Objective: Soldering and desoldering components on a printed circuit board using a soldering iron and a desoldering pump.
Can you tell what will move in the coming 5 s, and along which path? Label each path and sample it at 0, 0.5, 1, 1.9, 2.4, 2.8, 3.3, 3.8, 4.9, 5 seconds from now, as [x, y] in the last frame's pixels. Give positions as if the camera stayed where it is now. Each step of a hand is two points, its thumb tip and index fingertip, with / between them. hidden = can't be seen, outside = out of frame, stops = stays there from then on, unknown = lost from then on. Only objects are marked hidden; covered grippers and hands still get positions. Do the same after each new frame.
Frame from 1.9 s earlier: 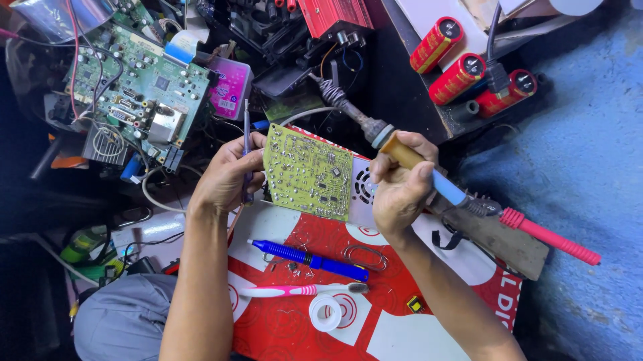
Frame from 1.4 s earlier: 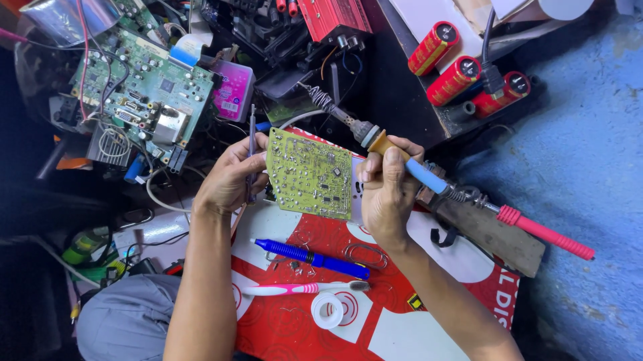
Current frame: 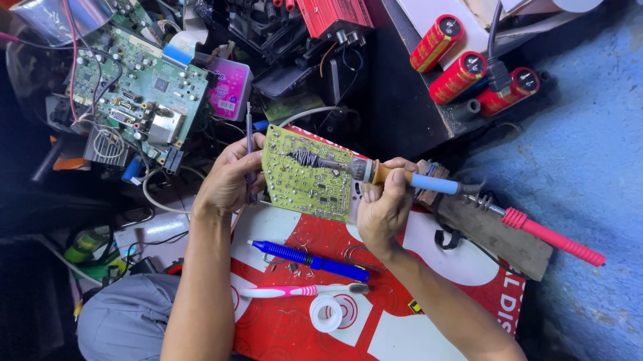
blue and orange soldering iron: [378, 172] [376, 169] [371, 174] [362, 184] [363, 184] [346, 206] [335, 218] [331, 219] stops
right hand: [399, 172]/[385, 166] [395, 166]/[383, 162] [379, 168]/[381, 163] [372, 182]/[370, 174] [376, 183]/[365, 184] [353, 214]/[356, 202] [334, 233]/[340, 219] [330, 236]/[337, 219] [329, 234]/[329, 220] [327, 235]/[329, 221]

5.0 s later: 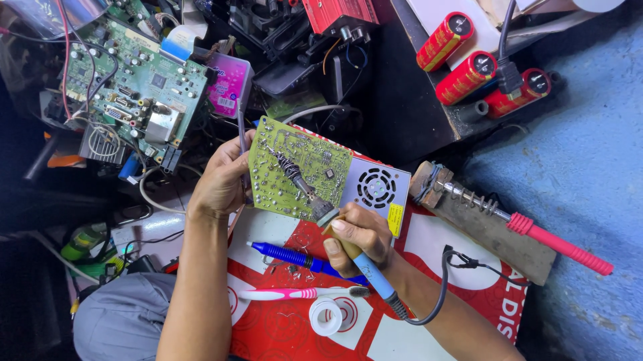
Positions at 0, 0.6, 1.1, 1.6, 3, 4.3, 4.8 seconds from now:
blue and orange soldering iron: [332, 222] [332, 221] [334, 215] [334, 214] [342, 206] [341, 201] [340, 201]
left hand: [259, 152]/[264, 151] [260, 150]/[262, 149] [260, 146]/[262, 145] [258, 146]/[260, 142] [261, 143]/[261, 141] stops
right hand: [329, 240]/[331, 226] [329, 239]/[333, 224] [335, 232]/[341, 216] [333, 225]/[335, 217] [341, 216]/[340, 206] stops

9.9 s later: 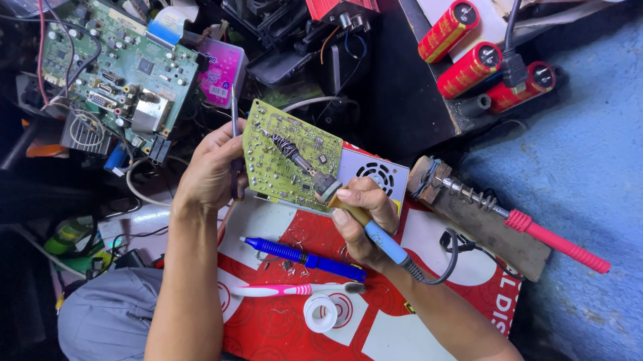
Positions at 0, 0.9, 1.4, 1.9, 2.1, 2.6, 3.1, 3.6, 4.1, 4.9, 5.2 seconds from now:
blue and orange soldering iron: [336, 198] [331, 197] [331, 195] [330, 195] [329, 194] [339, 183] [339, 181] [335, 185] stops
thin metal tweezers: [235, 139] [235, 139] [237, 142] [235, 139] [233, 139] [232, 139] [232, 140] [234, 142] [228, 140] [212, 141] [216, 140]
left hand: [253, 135]/[255, 138] [251, 134]/[256, 135] [255, 136]/[260, 135] [252, 127]/[257, 129] [250, 132]/[253, 134] [248, 134]/[252, 133] [250, 133]/[255, 133] [249, 134]/[257, 131] [246, 133]/[249, 133] [231, 117]/[234, 138] [235, 120]/[241, 126]
right hand: [338, 209]/[337, 197] [329, 211]/[328, 199] [330, 210]/[328, 197] [331, 208]/[329, 197] [331, 209]/[329, 197] [343, 189]/[340, 178] [344, 187]/[339, 176] [336, 194]/[331, 183] [337, 196]/[331, 188] stops

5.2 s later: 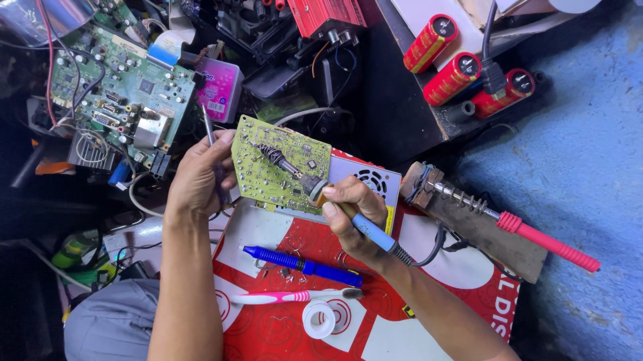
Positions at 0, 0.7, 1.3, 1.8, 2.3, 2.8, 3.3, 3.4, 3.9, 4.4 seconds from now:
blue and orange soldering iron: [323, 195] [323, 193] [323, 194] [324, 195] [323, 195] [323, 196] [322, 197] [322, 196] [335, 189] [346, 174]
left hand: [231, 134]/[237, 139] [242, 144]/[243, 146] [242, 148]/[243, 152] [245, 150]/[245, 154] [244, 153]/[249, 155] [242, 149]/[252, 153] [223, 135]/[233, 138] [226, 137]/[233, 147] [238, 159]/[237, 171] [242, 164]/[244, 173]
right hand: [328, 203]/[323, 196] [328, 203]/[324, 196] [328, 203]/[323, 196] [330, 205]/[325, 196] [330, 204]/[326, 197] [330, 205]/[324, 197] [328, 207]/[323, 199] [328, 205]/[324, 198] [335, 196]/[335, 188] [352, 173]/[347, 165]

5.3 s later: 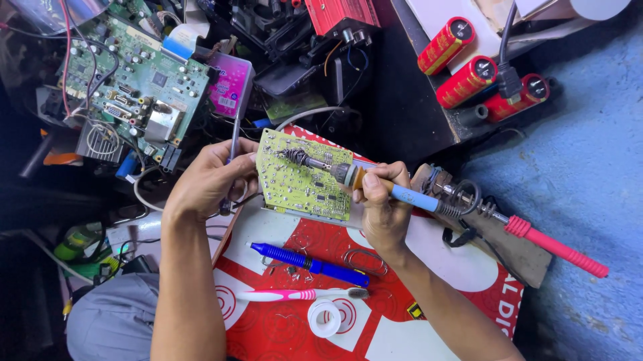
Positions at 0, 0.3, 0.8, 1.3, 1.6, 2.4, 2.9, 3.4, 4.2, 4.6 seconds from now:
yellow-green circuit board: [304, 176] [304, 176] [302, 177] [302, 176] [302, 176] [304, 177] [310, 171] [305, 160] [300, 147] [306, 158]
blue and orange soldering iron: [359, 178] [360, 178] [358, 179] [358, 178] [358, 177] [359, 178] [379, 162] [384, 157] [393, 141] [380, 144]
thin metal tweezers: [232, 160] [239, 159] [231, 157] [224, 162] [213, 187] [231, 162] [231, 157] [225, 153] stops
left hand: [259, 158]/[264, 158] [265, 163]/[267, 164] [257, 156]/[258, 158] [253, 163]/[254, 167] [239, 204]/[235, 211] [262, 159]/[261, 171] [265, 157]/[262, 168] [261, 148]/[259, 159] [252, 141]/[253, 151] [258, 144]/[262, 143]
right hand: [370, 173]/[372, 175] [369, 173]/[372, 176] [369, 174]/[370, 176] [369, 174]/[370, 177] [370, 172]/[370, 174] [373, 172]/[372, 173] [379, 181]/[385, 158] [381, 184]/[392, 152] [394, 160]/[389, 148] [371, 161]/[372, 153]

